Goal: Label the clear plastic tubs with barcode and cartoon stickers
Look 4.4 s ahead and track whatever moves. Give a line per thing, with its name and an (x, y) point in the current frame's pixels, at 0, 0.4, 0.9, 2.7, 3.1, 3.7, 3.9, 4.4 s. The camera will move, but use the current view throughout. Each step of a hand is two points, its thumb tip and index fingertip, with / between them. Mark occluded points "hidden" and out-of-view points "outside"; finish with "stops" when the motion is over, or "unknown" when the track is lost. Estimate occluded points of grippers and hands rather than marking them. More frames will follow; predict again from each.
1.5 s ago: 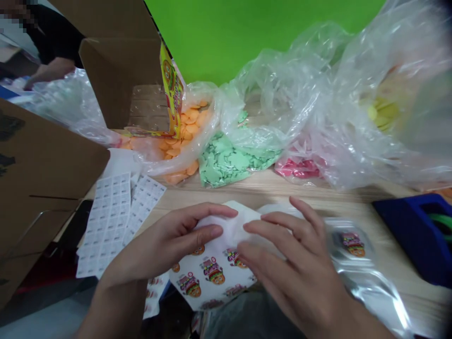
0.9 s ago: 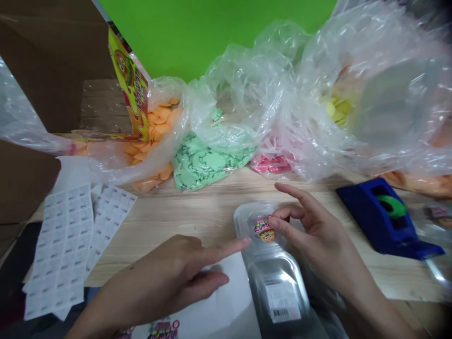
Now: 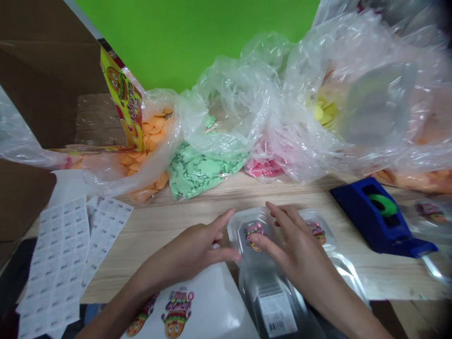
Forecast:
cartoon burger sticker sheet: (194, 306) (199, 310) (196, 309) (172, 327) (204, 311) (232, 298) (236, 288) (225, 289)
clear plastic clamshell tub: (265, 268) (266, 280) (327, 263) stops
cartoon burger sticker: (254, 236) (262, 252) (325, 236) (318, 235) stops
cartoon burger sticker: hidden hidden hidden hidden (273, 233) (257, 234) (258, 233) (262, 246)
left hand: (237, 252)/(236, 207) (232, 254)/(239, 214) (210, 271)/(229, 231) (138, 277)/(158, 266) unknown
right hand: (257, 232)/(267, 203) (260, 249)/(275, 214) (335, 225)/(327, 204) outside (288, 225)/(289, 203) (268, 227)/(270, 204) (272, 218)/(280, 197) (265, 242)/(274, 214)

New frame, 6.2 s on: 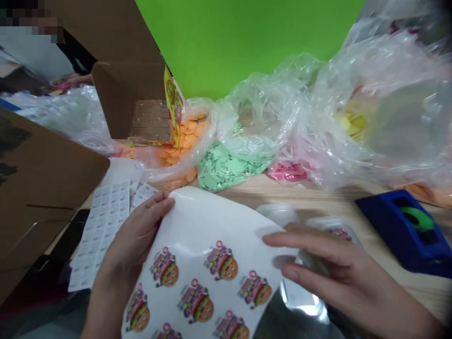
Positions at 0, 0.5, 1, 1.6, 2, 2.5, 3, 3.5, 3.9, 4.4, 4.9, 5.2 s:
cartoon burger sticker sheet: (205, 268) (231, 232) (237, 251) (231, 254) (227, 284) (220, 277) (218, 280) (212, 254) (215, 265) (240, 286) (250, 261) (252, 255)
clear plastic clamshell tub: (293, 268) (293, 268) (293, 268) (293, 268) (293, 268) (293, 268) (293, 268) (293, 268) (293, 268) (293, 268) (293, 268) (287, 250)
cartoon burger sticker: hidden hidden hidden hidden hidden hidden hidden hidden (261, 296) (285, 223) (277, 220) (279, 226)
left hand: (185, 204)/(180, 200) (171, 209)/(154, 171) unknown
right hand: (281, 274)/(262, 243) (281, 235)/(279, 200) (293, 272)/(297, 214) (287, 264)/(284, 244) (278, 259)/(274, 250) (261, 272)/(248, 252) (245, 278)/(234, 282) (273, 240)/(263, 225) (267, 262)/(264, 267) (293, 212)/(294, 220) (292, 209)/(294, 193) (284, 225)/(291, 205)

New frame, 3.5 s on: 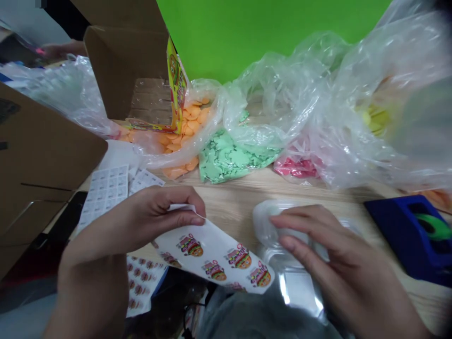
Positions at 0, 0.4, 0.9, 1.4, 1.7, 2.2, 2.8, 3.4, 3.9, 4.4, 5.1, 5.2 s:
cartoon burger sticker sheet: (212, 252) (215, 266) (240, 288) (252, 261) (254, 254) (263, 252) (243, 251) (235, 249) (229, 247) (223, 235) (242, 258) (242, 258)
clear plastic clamshell tub: (286, 256) (286, 256) (286, 256) (286, 256) (300, 243) (307, 253) (366, 268) stops
cartoon burger sticker: hidden (267, 306) (293, 223) (282, 218) (284, 224) (298, 237) (326, 238) (348, 239) stops
cartoon burger sticker: hidden hidden hidden hidden hidden hidden hidden (277, 274) (292, 222) (290, 218) (284, 230) (285, 231)
left hand: (198, 216)/(196, 223) (196, 208)/(193, 216) (252, 275)/(238, 284) (259, 244)/(259, 253) (260, 233)/(254, 241) (254, 227)/(256, 236) (202, 199)/(201, 202) (211, 196)/(203, 203) (240, 206)/(244, 213) (265, 203)/(257, 206) (276, 238)/(279, 202) (276, 238)/(280, 203)
right hand: (283, 242)/(272, 225) (275, 267)/(272, 274) (302, 211)/(301, 219) (300, 208)/(303, 190) (289, 224)/(297, 203) (310, 233)/(321, 215) (332, 258)/(325, 224) (294, 287)/(280, 289) (300, 209)/(300, 216) (293, 212)/(294, 203) (288, 223)/(304, 210) (289, 224)/(305, 209)

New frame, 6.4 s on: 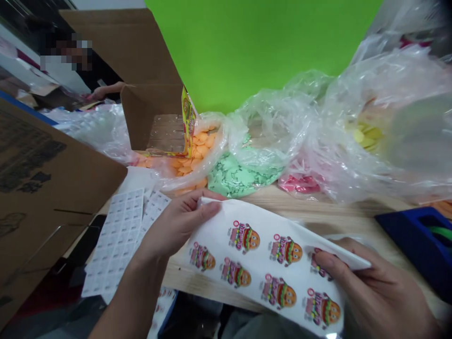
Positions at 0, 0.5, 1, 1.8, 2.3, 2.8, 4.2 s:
cartoon burger sticker sheet: (265, 262) (261, 268) (259, 261) (240, 269) (216, 255) hidden (259, 258)
clear plastic clamshell tub: (299, 272) (299, 272) (299, 272) (299, 272) (299, 272) (299, 272) (375, 292)
cartoon burger sticker: (244, 236) (239, 238) (248, 234) (251, 247) (304, 225) (298, 232) (365, 252)
left hand: (222, 204)/(222, 207) (223, 212)/(219, 211) (226, 224)/(224, 228) (235, 231)/(231, 239) (224, 236)/(222, 242) unknown
right hand: (316, 253)/(314, 268) (307, 279)/(305, 252) (300, 292)/(296, 292) (263, 258)/(256, 242) (319, 227)/(320, 221) (305, 233)/(307, 214) (377, 250)/(376, 232)

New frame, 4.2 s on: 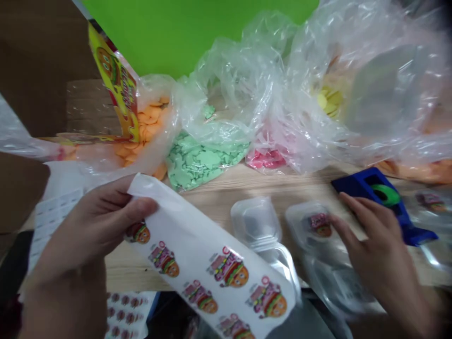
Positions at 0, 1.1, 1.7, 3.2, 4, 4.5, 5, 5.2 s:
cartoon burger sticker sheet: (208, 264) (135, 292) (202, 287) (192, 269) (190, 260) (199, 311) (203, 295) (212, 280)
clear plastic clamshell tub: (326, 256) (313, 265) (313, 265) hidden hidden hidden hidden hidden
clear plastic clamshell tub: (263, 245) (263, 245) (263, 245) (325, 256) (333, 252) stops
cartoon burger sticker: hidden (272, 220) (258, 218) (322, 226) stops
cartoon burger sticker: hidden hidden hidden hidden (247, 282) (256, 226) (249, 219) (252, 224)
left hand: (159, 210)/(157, 210) (155, 242)/(152, 240) (228, 271)/(215, 266) (137, 205)/(128, 208) (150, 209)/(139, 218) (218, 301)/(229, 291) (234, 273)/(221, 271) (234, 252)/(223, 255)
right hand: (330, 218)/(330, 200) (283, 209)/(281, 209) (263, 213)/(261, 205) (331, 219)/(330, 205) (269, 268)/(258, 264) (263, 212)/(270, 183) (257, 213)/(268, 189) (258, 218)/(261, 210)

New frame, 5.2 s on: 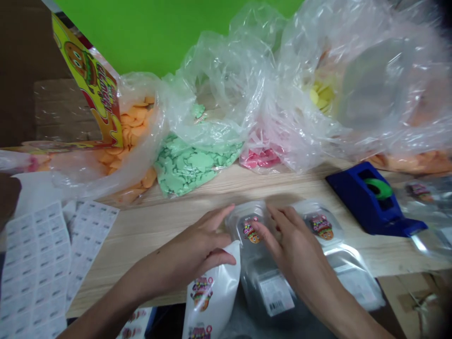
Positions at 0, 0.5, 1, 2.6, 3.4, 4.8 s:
cartoon burger sticker sheet: (212, 297) (207, 296) (206, 310) outside outside (200, 289)
clear plastic clamshell tub: (261, 259) (294, 282) (338, 274) (332, 257) stops
clear plastic clamshell tub: hidden hidden (261, 254) (261, 254) (261, 254) (260, 263)
cartoon burger sticker: (251, 231) (292, 248) (324, 230) stops
cartoon burger sticker: hidden hidden hidden (176, 309) (208, 286) (253, 237)
left hand: (234, 262)/(222, 267) (210, 263)/(210, 266) (136, 210)/(129, 237) (180, 270)/(180, 299) (196, 277)/(214, 277) (231, 257)/(232, 268)
right hand: (257, 224)/(260, 213) (309, 230)/(307, 213) (312, 255)/(307, 206) (250, 317)/(234, 279) (221, 283)/(208, 285) (256, 234)/(263, 213)

